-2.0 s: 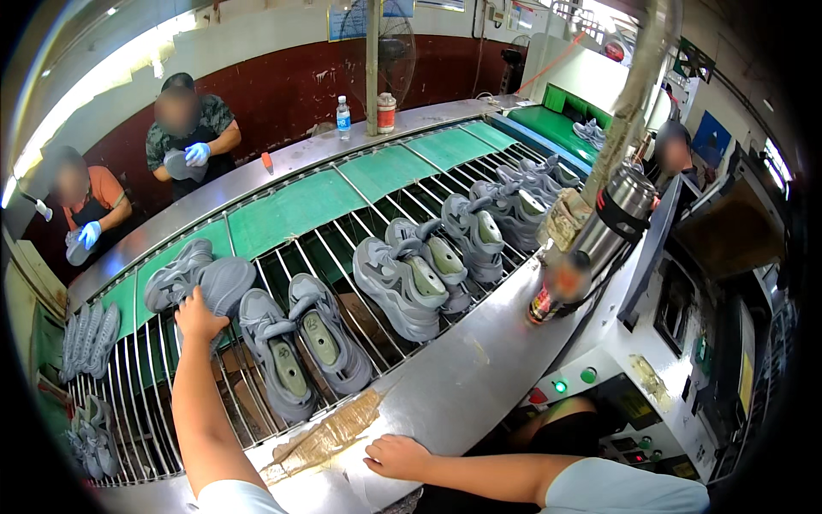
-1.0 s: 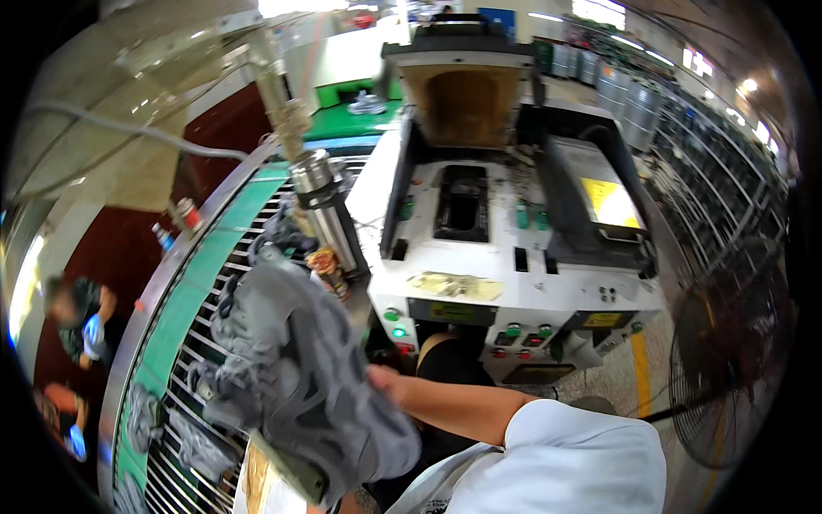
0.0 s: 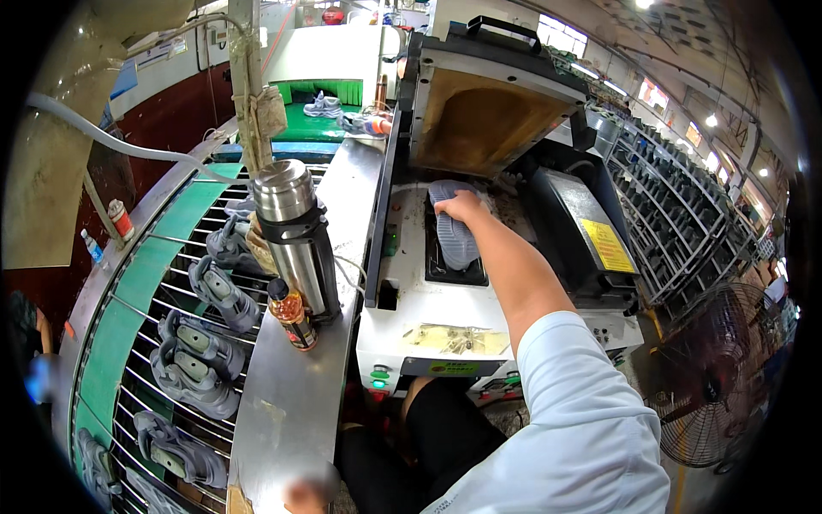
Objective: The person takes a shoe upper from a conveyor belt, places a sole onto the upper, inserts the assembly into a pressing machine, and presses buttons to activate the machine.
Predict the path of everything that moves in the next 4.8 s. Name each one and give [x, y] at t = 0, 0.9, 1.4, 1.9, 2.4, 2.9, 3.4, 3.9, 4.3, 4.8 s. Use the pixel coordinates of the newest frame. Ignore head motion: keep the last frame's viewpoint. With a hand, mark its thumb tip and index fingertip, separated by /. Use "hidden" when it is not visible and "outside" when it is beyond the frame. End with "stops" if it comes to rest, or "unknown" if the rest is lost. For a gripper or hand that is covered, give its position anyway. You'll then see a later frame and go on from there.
grey sneaker: [154, 496] [154, 496] [154, 496] [154, 496] [154, 496] [169, 502] [162, 479] [163, 482] [167, 483] [164, 475]
left hand: [302, 485]/[304, 484] [304, 461]/[304, 461] [308, 458]/[310, 457] [342, 419]/[329, 410] [318, 437]/[312, 424] outside [164, 493]/[152, 485] [167, 492]/[139, 486] [160, 480]/[142, 476] outside
right hand: [440, 211]/[459, 191] [441, 266]/[454, 228] [442, 250]/[447, 219] [494, 361]/[493, 357] [489, 440]/[488, 439] [470, 437]/[470, 438] [472, 439]/[474, 440] [477, 441]/[476, 441] [485, 443]/[483, 440] [569, 309]/[579, 287]

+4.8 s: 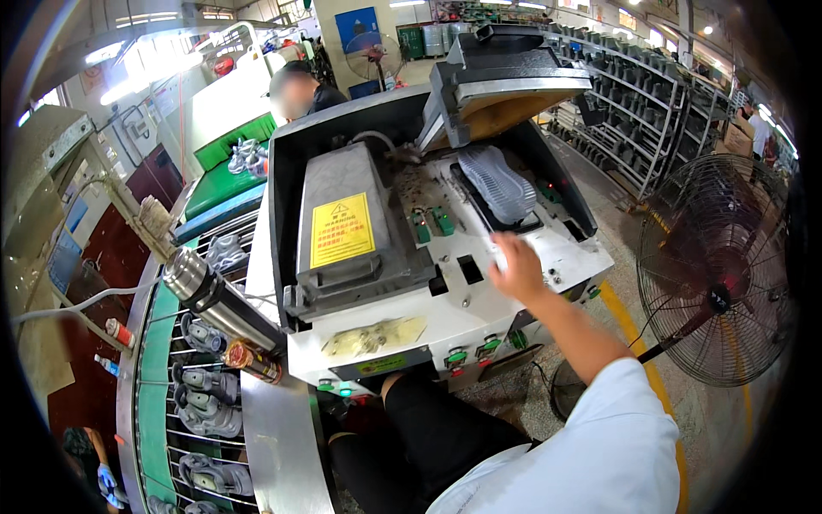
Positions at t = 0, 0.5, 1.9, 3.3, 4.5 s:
grey sneaker: [497, 184] [498, 176] outside outside outside
right hand: [495, 263]/[495, 238] [494, 183]/[516, 155] outside/[330, 512] [281, 513]/[280, 505] outside/[279, 508]

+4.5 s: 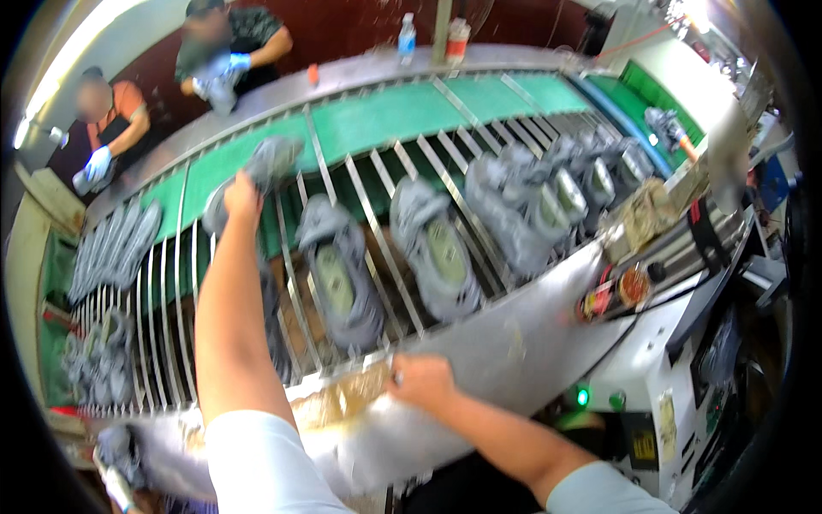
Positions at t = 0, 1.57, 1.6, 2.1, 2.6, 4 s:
grey sneaker: [254, 177] outside outside hidden [725, 435] hidden
left hand: [232, 180]/[235, 195] outside outside [501, 410]/[485, 405] [503, 412]/[486, 407] [389, 415]/[390, 419]
right hand: [384, 382]/[398, 376] [621, 487]/[611, 475] [625, 490]/[618, 474] unknown

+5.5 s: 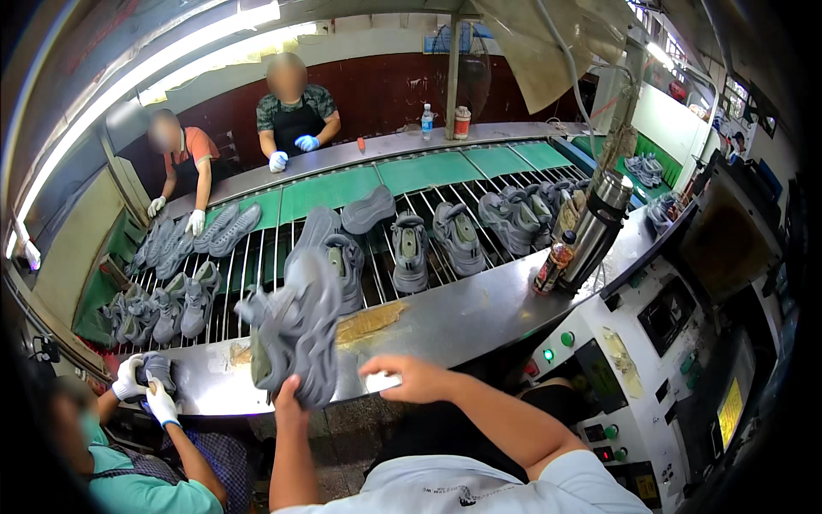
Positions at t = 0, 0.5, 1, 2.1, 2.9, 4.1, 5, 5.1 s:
grey sneaker: [298, 328] [260, 337] [267, 282] [322, 269] stops
grey sneaker: [315, 235] [315, 235] [315, 235] [305, 272] [535, 417] [680, 313] [666, 324] [666, 324]
left hand: [296, 380]/[289, 359] [274, 362]/[250, 360] [267, 311]/[247, 305] [280, 305]/[282, 308] [454, 365]/[461, 383] [434, 344]/[431, 345] [468, 307]/[471, 304] [441, 283]/[438, 276]
right hand: [388, 391]/[368, 366] [475, 373]/[472, 366] [436, 354]/[437, 350] [422, 356]/[423, 351] [532, 447]/[541, 386] [678, 301]/[692, 310] [518, 399]/[517, 396] [495, 384]/[493, 382]

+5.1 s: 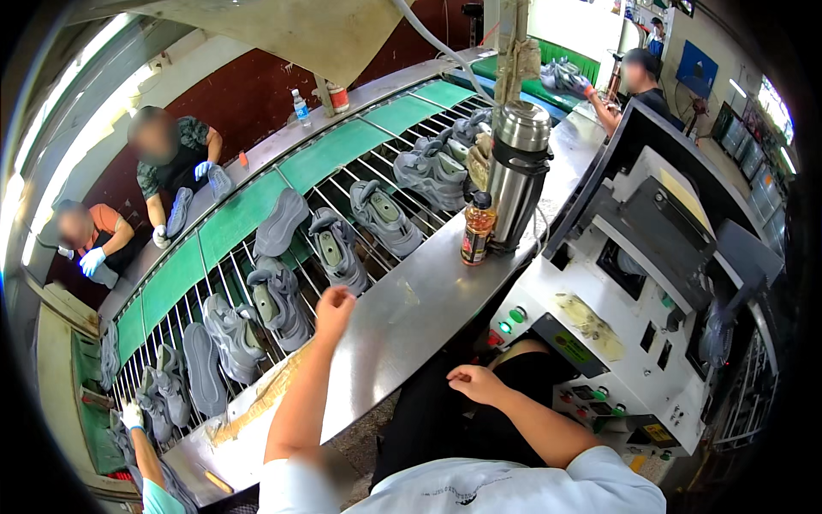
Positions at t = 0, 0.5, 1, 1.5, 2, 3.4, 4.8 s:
grey sneaker: [717, 334] [717, 334] [717, 334] [717, 334] [716, 315] [278, 422] hidden
grey sneaker: [281, 222] [284, 221] [284, 216] [365, 347] [383, 379] [394, 382] [707, 361]
left hand: [356, 298]/[351, 289] [291, 246]/[279, 214] [281, 234]/[269, 212] [335, 393]/[335, 354] [399, 382]/[401, 339] [269, 488]/[272, 443] [362, 375]/[354, 369]
right hand: [453, 383]/[451, 378] [416, 321]/[418, 350] [419, 309]/[414, 338] [519, 403]/[519, 405] [710, 321]/[730, 318] [424, 409]/[441, 358] [719, 386]/[737, 360]

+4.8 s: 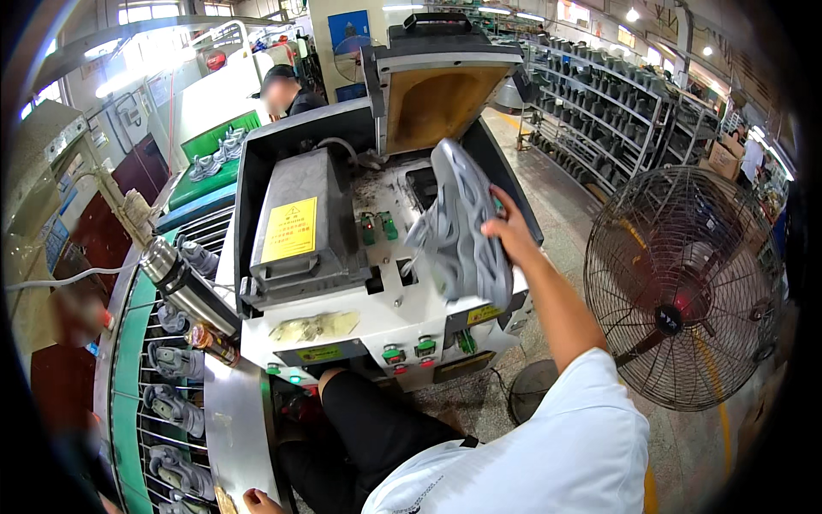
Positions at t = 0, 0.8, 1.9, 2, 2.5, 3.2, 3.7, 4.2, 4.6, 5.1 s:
grey sneaker: hidden hidden [304, 224] [304, 224] [304, 224] [304, 224] [304, 224] [304, 224] [305, 221] [333, 208]
grey sneaker: [464, 225] [443, 171] [452, 192] [452, 192] hidden hidden hidden hidden hidden hidden
grey sneaker: outside outside outside outside outside outside [212, 502] [237, 456] [250, 463] [250, 463]
left hand: [258, 493]/[254, 494] [268, 498]/[267, 500] [428, 354]/[432, 353] [416, 366]/[418, 364] [215, 502]/[201, 500] outside outside/[214, 512] [273, 470]/[261, 454] outside outside
right hand: [479, 230]/[483, 191] [436, 158]/[452, 134] [539, 307]/[535, 310] [525, 317]/[522, 319] [360, 421]/[361, 419] [343, 426]/[345, 425] [348, 424]/[349, 422] [350, 404]/[349, 403] [311, 216]/[320, 194] [322, 192]/[339, 167]

